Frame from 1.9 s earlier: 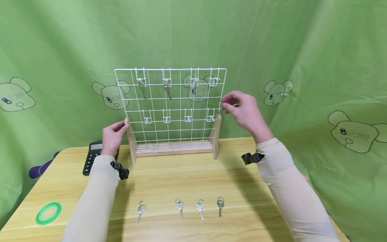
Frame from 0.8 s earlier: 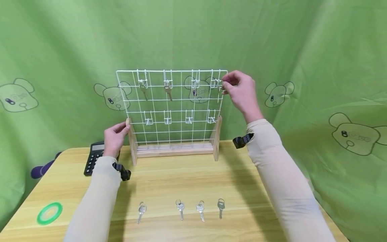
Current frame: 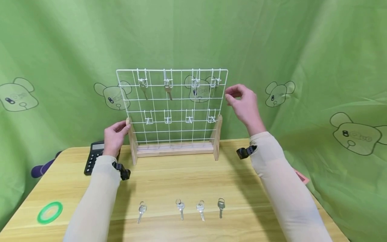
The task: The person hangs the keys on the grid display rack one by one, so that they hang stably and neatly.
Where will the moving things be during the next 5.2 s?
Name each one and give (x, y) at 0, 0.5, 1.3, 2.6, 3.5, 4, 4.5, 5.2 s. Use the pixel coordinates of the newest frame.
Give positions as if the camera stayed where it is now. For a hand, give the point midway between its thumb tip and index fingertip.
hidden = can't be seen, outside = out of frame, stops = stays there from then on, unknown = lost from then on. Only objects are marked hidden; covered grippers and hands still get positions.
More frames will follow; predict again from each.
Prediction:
silver key with ring: (141, 211) (141, 211) (141, 211) (141, 211) (141, 211) (142, 211) (143, 210) (148, 191)
right hand: (235, 94) (224, 119) (193, 155) (155, 194) (151, 205) (154, 203) (156, 201) (158, 187)

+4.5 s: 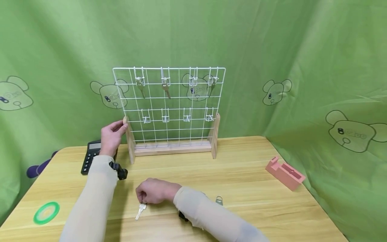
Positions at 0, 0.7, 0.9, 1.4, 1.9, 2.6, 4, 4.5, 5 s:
silver key with ring: (141, 209) (146, 190) (148, 188) (150, 177) (148, 167) (145, 145) (146, 126) stops
right hand: (154, 200) (156, 186) (157, 182) (159, 172) (157, 161) (155, 138) (156, 123) (156, 123) (158, 126)

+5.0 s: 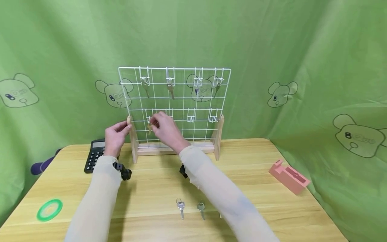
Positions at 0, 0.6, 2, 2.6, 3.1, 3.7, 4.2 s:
right hand: (161, 126) (169, 139) (191, 189) (189, 195) (190, 197) (190, 197) (190, 191)

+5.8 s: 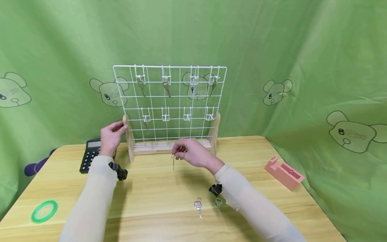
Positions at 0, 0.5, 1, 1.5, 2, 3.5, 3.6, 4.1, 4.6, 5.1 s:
silver key with ring: (174, 161) (170, 151) (168, 144) (167, 132) (166, 126) stops
right hand: (184, 154) (181, 146) (179, 139) (177, 129) (177, 122) (185, 131) (187, 134) (195, 154) (208, 181) (211, 195)

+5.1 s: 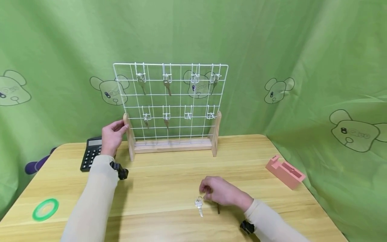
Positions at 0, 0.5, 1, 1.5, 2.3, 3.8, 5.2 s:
silver key with ring: (199, 206) (199, 206) (198, 208) (200, 207) (198, 194) (196, 160) (190, 130)
right hand: (212, 194) (209, 197) (209, 198) (210, 196) (208, 188) (205, 154) (201, 126)

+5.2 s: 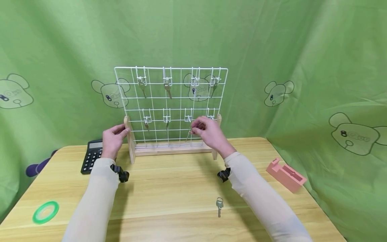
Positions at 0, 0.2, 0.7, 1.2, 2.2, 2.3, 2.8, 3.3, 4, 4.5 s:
silver key with ring: (190, 132) (189, 130) (189, 126) stops
right hand: (201, 129) (201, 126) (201, 122) (202, 123) (215, 159) (216, 166) (224, 187) (226, 197) (227, 198) (229, 194)

